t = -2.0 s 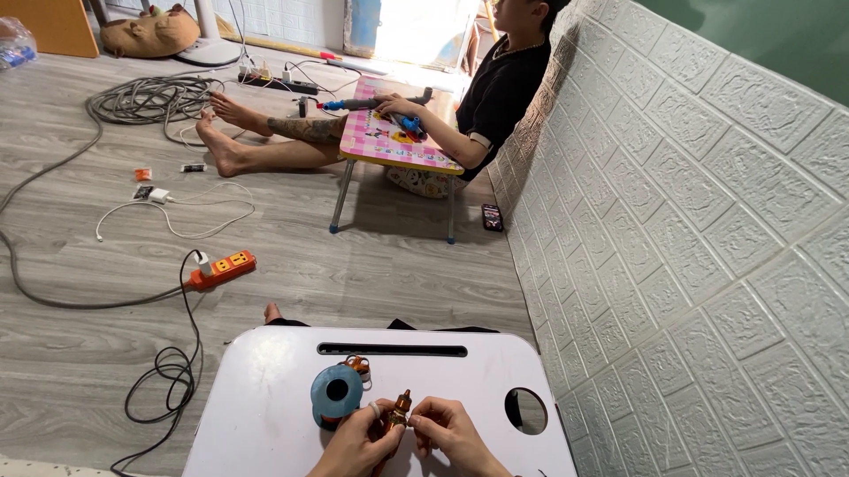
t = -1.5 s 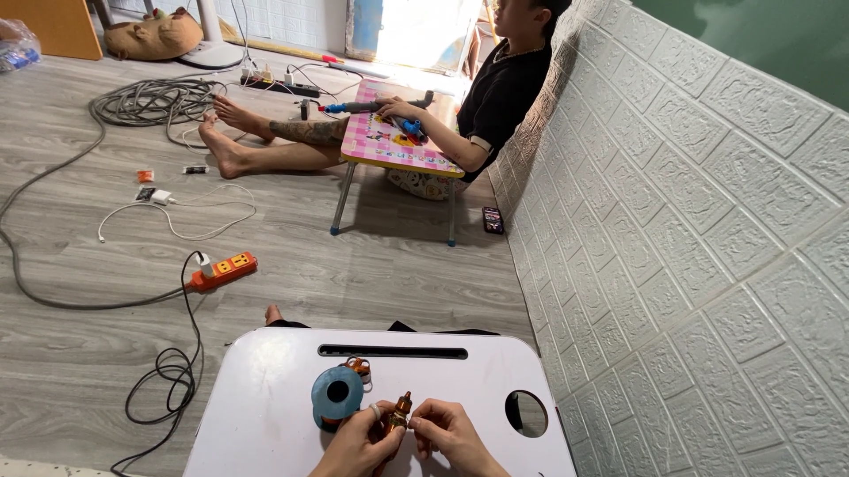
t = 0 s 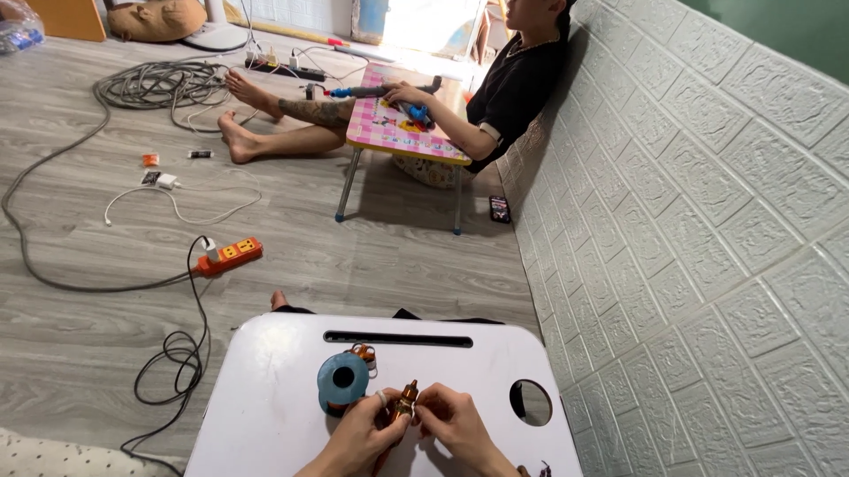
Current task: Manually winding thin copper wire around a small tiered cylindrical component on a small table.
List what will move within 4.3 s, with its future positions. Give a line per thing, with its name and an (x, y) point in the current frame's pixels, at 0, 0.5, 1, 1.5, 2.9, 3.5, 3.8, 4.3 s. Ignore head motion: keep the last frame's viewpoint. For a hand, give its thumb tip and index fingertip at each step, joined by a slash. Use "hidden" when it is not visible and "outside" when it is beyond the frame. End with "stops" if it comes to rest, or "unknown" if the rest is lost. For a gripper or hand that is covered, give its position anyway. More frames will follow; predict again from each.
left hand: (406, 420)/(409, 405) (414, 404)/(415, 394) stops
right hand: (414, 413)/(414, 412) (426, 396)/(419, 395) (437, 396)/(428, 394) (433, 403)/(426, 399) (436, 398)/(433, 391) (426, 398)/(424, 389) stops

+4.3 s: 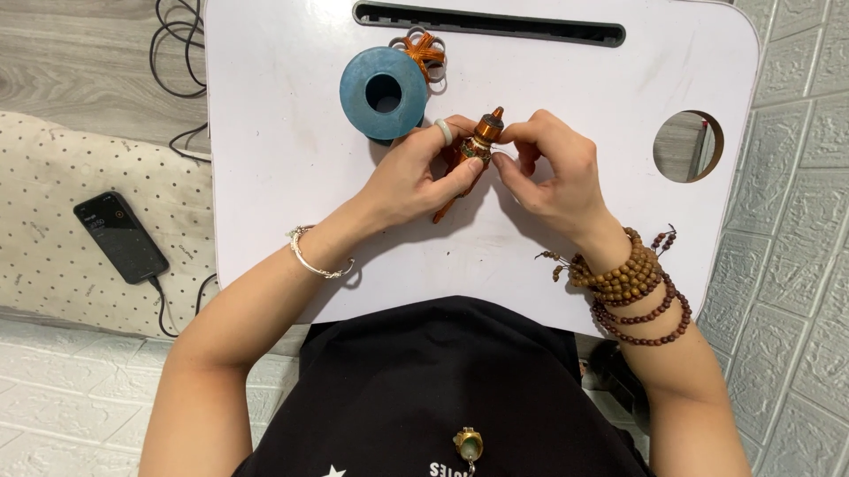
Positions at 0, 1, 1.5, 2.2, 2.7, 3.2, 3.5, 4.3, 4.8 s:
right hand: (495, 150)/(501, 139) (512, 155)/(502, 149) (505, 158)/(503, 147) (496, 157)/(495, 163) (541, 126)/(525, 110) (506, 143)/(498, 138) (503, 149)/(498, 158) (509, 174)/(490, 173) (509, 155)/(500, 151)

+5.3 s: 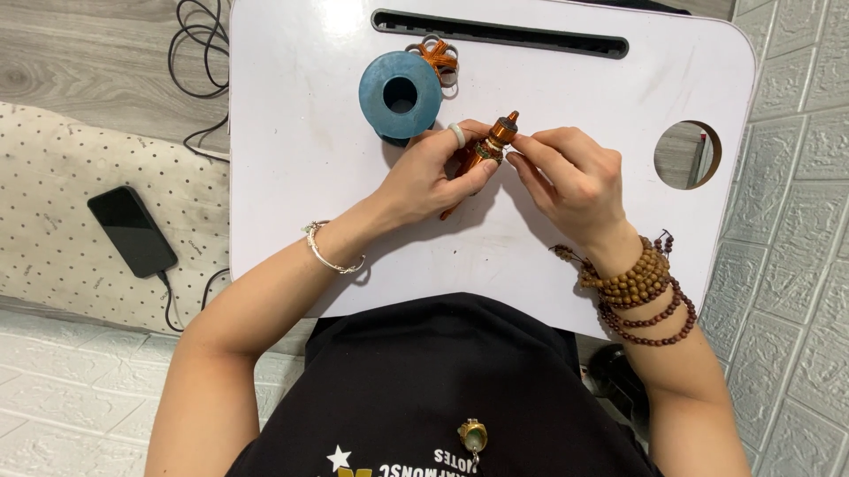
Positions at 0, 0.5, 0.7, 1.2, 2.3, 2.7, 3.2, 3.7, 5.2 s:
thin copper wire strand: (511, 148) (512, 154) (510, 158) (520, 144) (515, 150) (514, 150) (522, 156) (518, 145) (513, 169)
right hand: (516, 145)/(513, 136) (516, 151)/(513, 166) (523, 151)/(514, 169) (520, 145)/(514, 138) (515, 152)/(519, 135) (514, 147)/(510, 155) (557, 128)/(569, 128) (524, 138)/(519, 143) (526, 177)/(515, 169)

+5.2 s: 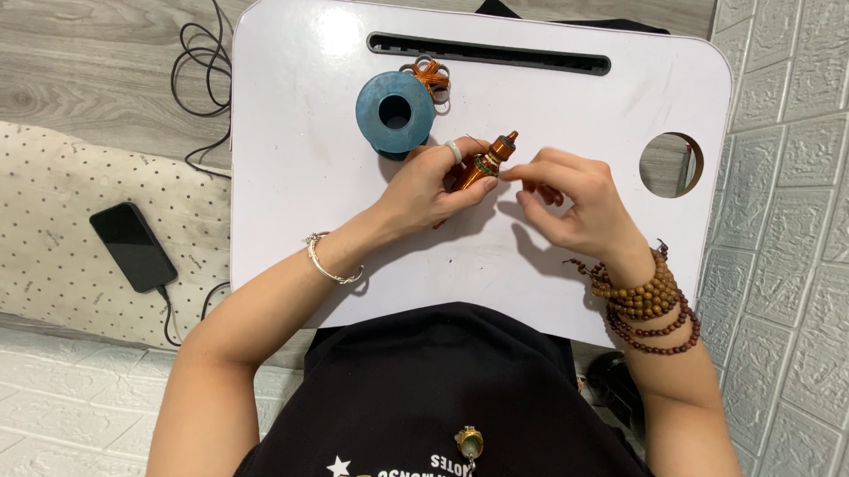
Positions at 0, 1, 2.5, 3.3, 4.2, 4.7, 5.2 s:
copper-wound tiered cylindrical component: (483, 167) (484, 166) (482, 173) (508, 178) (517, 174) stops
thin copper wire strand: (504, 178) (508, 181) (569, 86) stops
left hand: (489, 185)/(494, 152) (488, 183)/(493, 150) (484, 187)/(497, 131) (486, 166)/(518, 131) (476, 181)/(474, 177) (479, 180)/(475, 177) (482, 178)/(476, 177)
right hand: (518, 185)/(506, 178) (520, 174)/(501, 194) (506, 173)/(498, 139) (511, 178)/(489, 156) (533, 147)/(527, 140) (561, 127)/(552, 119) (579, 129)/(569, 127)

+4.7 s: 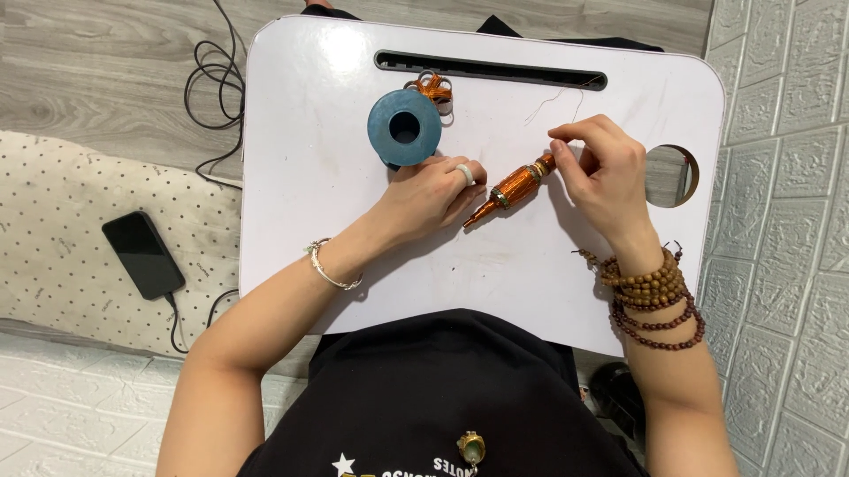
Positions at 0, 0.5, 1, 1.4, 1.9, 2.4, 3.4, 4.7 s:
copper-wound tiered cylindrical component: (515, 187) (517, 188) (503, 192) (479, 208) (495, 218) (490, 213) (495, 212) (503, 209)
left hand: (480, 189)/(476, 186) (483, 187)/(477, 186) (477, 181)/(465, 186) (482, 183)/(470, 188) (472, 172)/(467, 175) (471, 167)/(465, 167) (469, 183)/(465, 180) (492, 185)/(484, 180)
right hand: (559, 138)/(550, 131) (576, 140)/(567, 138) (506, 192)/(500, 169) (482, 195)/(489, 188) (496, 187)/(506, 199) (496, 183)/(507, 193) (497, 188)/(501, 188) (502, 189)/(506, 191)

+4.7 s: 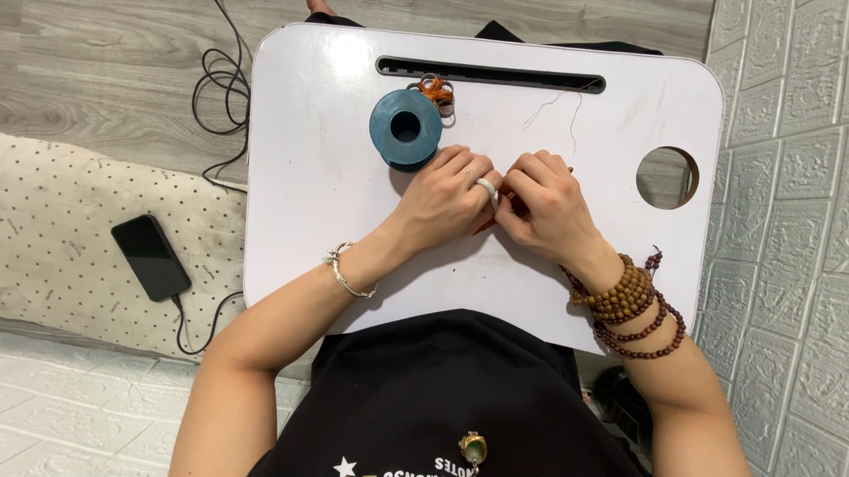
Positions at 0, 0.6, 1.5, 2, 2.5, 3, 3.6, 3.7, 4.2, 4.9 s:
copper-wound tiered cylindrical component: (504, 212) (506, 207) (516, 218) (533, 179) (536, 178) (511, 177) (497, 221) (498, 222) (499, 223) (504, 213)
left hand: (492, 189)/(485, 184) (468, 173)/(467, 172) (481, 180)/(490, 178) (479, 181)/(483, 178) (477, 181)/(484, 174) (481, 195)/(470, 193) (483, 202)/(471, 205) (484, 203)/(473, 206) (485, 202)/(478, 204) (488, 202)/(481, 203)
right hand: (502, 193)/(507, 195) (501, 191)/(504, 181) (511, 236)/(504, 203) (542, 168)/(514, 174) (558, 148)/(509, 167) (506, 193)/(509, 154) (507, 210)/(492, 217) (507, 209)/(492, 218) (506, 202)/(491, 224) (509, 192)/(493, 212)

